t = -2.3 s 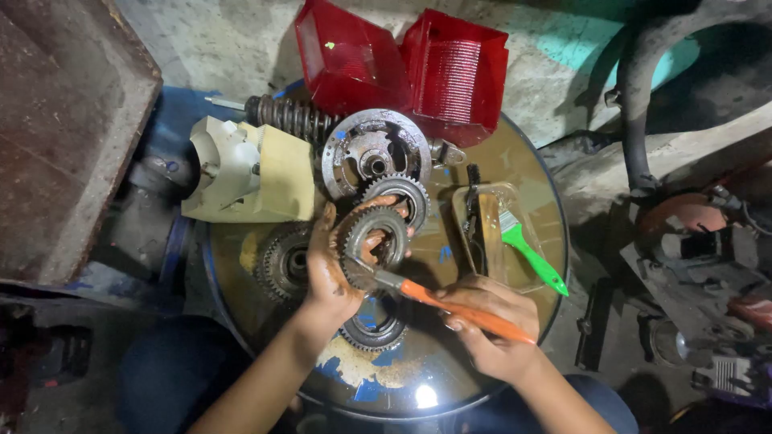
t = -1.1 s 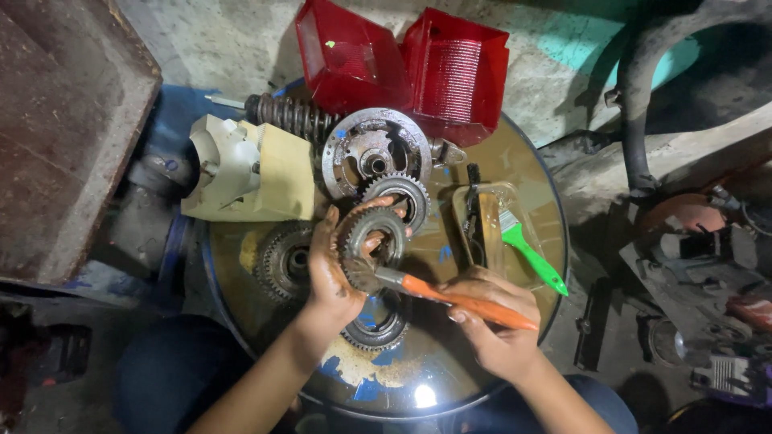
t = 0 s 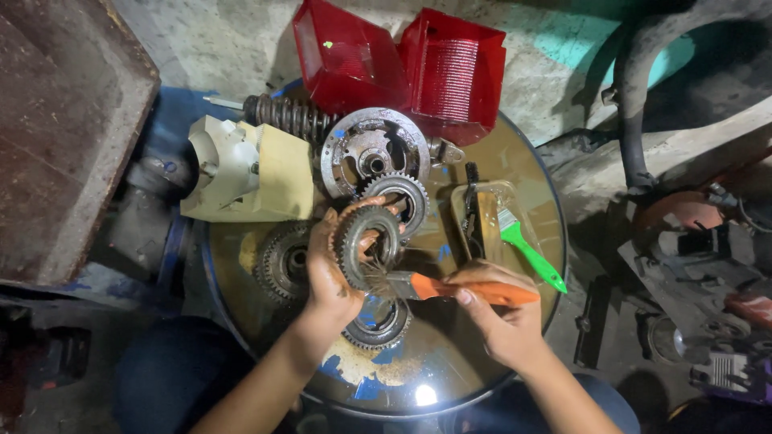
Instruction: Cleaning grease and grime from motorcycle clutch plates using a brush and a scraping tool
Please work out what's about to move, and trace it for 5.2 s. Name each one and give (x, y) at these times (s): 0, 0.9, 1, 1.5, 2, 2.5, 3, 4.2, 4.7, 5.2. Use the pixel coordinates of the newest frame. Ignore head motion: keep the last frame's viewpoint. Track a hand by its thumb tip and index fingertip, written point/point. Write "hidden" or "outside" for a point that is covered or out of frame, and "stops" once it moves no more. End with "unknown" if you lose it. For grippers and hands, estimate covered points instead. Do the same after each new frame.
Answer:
toothed steel ring gear: (367, 246) (371, 251) (369, 249) (384, 257) (391, 266) (387, 262) (374, 252) stops
orange-handled paintbrush: (449, 289) (480, 266) (472, 277) (455, 282) (484, 261) (569, 240) (566, 240) (517, 210) stops
black-handled wire brush: (470, 239) (470, 239) (470, 239) (470, 239) (470, 239) (470, 239) (470, 239) (470, 239) (492, 262) (493, 232)
left hand: (330, 212)/(380, 204) (334, 210)/(386, 197) (327, 210)/(386, 201) (346, 224)/(402, 216) (354, 235)/(373, 231) (347, 219)/(409, 216) (332, 212)/(392, 203) (327, 213)/(386, 201) (328, 214)/(385, 199) (333, 215)/(391, 202)
right hand: (458, 291)/(448, 285) (482, 271)/(475, 265) (478, 284)/(470, 280) (475, 294)/(462, 281) (500, 275)/(488, 269) (576, 225)/(565, 239) (569, 224)/(579, 251) (468, 296)/(490, 265) (488, 300)/(511, 269) (524, 249)/(512, 270)

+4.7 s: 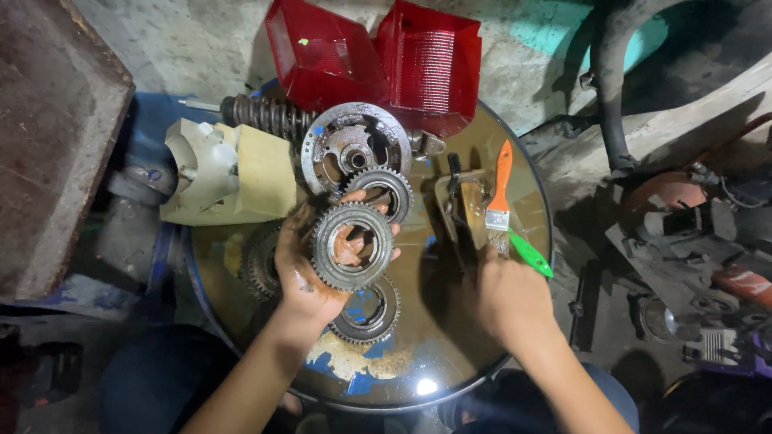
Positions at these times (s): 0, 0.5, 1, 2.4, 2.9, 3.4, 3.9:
toothed steel ring gear: (351, 246) (356, 248) (363, 254) stops
black-handled wire brush: (468, 247) (465, 216) (405, 252) (375, 267) (398, 241) (366, 272) (393, 244)
left hand: (307, 209)/(365, 192) (311, 210)/(371, 196) (319, 211)/(383, 204) stops
right hand: (474, 288)/(496, 257) (505, 235)/(495, 257) (443, 270)/(441, 288) (401, 277)/(413, 299) (427, 254)/(435, 271) (394, 285)/(405, 303) (423, 260)/(433, 276)

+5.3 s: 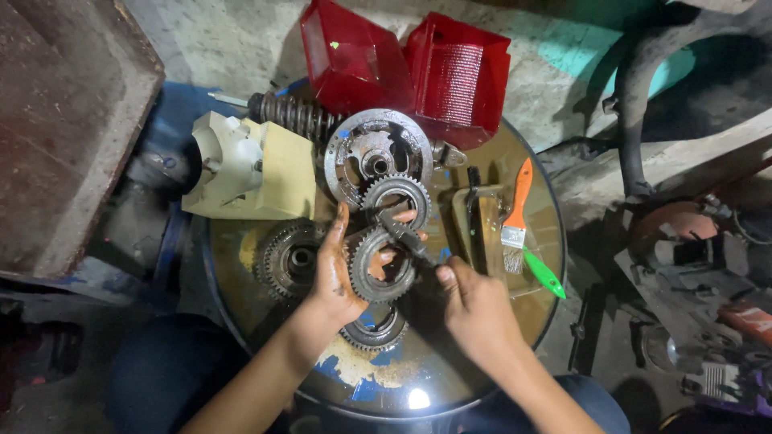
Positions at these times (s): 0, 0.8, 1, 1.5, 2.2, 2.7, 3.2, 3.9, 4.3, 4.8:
black-handled wire brush: (427, 258) (413, 275) (426, 260) (421, 264) (407, 284) (426, 261) (407, 284) (407, 282) (423, 270) (404, 290)
right hand: (442, 272)/(446, 292) (425, 289)/(443, 316) (440, 275)/(447, 293) (434, 287)/(444, 308) (417, 296)/(435, 326) (441, 273)/(457, 298) (418, 296)/(429, 321) (415, 298)/(428, 324) (434, 282)/(450, 309) (411, 303)/(422, 328)

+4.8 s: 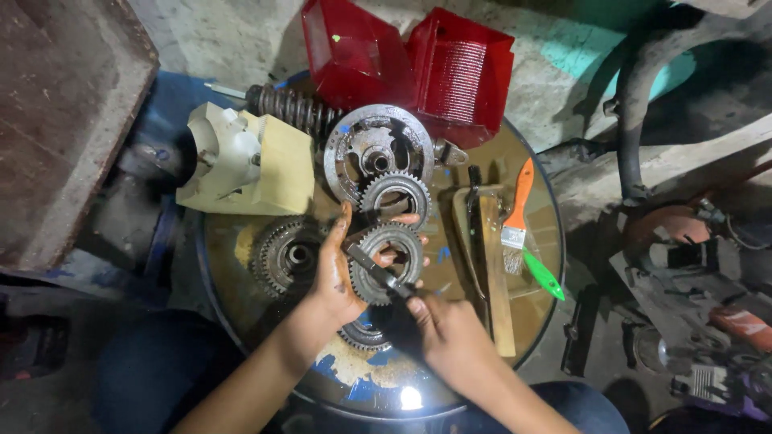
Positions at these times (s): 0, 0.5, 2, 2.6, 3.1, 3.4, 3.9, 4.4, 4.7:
black-handled wire brush: (403, 291) (423, 265) (422, 260) (421, 262) (404, 278) (399, 284) (417, 263) stops
right hand: (410, 304)/(421, 329) (434, 276)/(442, 299) (433, 271)/(446, 299) (431, 273)/(445, 303) (412, 291)/(426, 316) (405, 296)/(424, 327) (427, 278)/(439, 311) stops

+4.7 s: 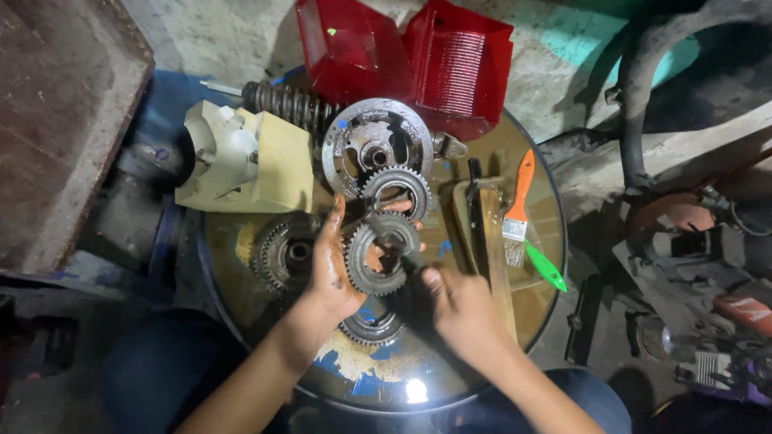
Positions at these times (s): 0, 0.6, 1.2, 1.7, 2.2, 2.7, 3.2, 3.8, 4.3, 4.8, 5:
toothed steel ring gear: (381, 254) (380, 254) (383, 257) (382, 256) (381, 256) (382, 257) (385, 258) (405, 284) stops
black-handled wire brush: (416, 262) (422, 258) (428, 261) (406, 275) (413, 272) (425, 258) (444, 250) (432, 242) (435, 238) (452, 232) (442, 261)
left hand: (338, 199)/(406, 206) (339, 204)/(406, 206) (347, 203)/(409, 210) (346, 202)/(408, 208) (345, 202)/(408, 211) (347, 202)/(408, 210) (354, 203)/(406, 215) (384, 223)/(422, 246) (390, 222)/(431, 251) (388, 218)/(436, 250) (382, 234)/(428, 252)
right hand: (426, 276)/(441, 305) (432, 271)/(441, 299) (438, 270)/(451, 297) (415, 290)/(431, 315) (423, 285)/(440, 317) (435, 268)/(452, 297) (451, 259)/(452, 286) (411, 257)/(431, 265) (409, 262)/(421, 261) (426, 253)/(437, 258) (435, 275)/(425, 264)

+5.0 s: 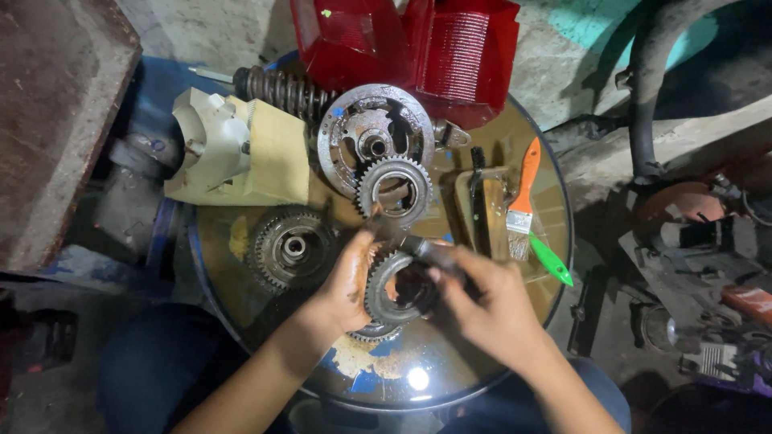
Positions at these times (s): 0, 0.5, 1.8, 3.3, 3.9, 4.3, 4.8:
toothed steel ring gear: (402, 286) (390, 271) (388, 275) (386, 272) stops
black-handled wire brush: (442, 258) (444, 264) (439, 251) (440, 246) (452, 238) (437, 248) (444, 245)
left hand: (378, 228)/(427, 247) (357, 209)/(431, 233) (372, 203)/(425, 237) (367, 203)/(423, 235) (367, 200)/(420, 229) (370, 199)/(428, 234) (364, 197)/(426, 229)
right hand: (434, 274)/(423, 262) (457, 272)/(475, 291) (444, 251)/(489, 267) (452, 247)/(477, 251) (463, 244)/(489, 245) (445, 253)/(464, 252) (455, 249)/(479, 257)

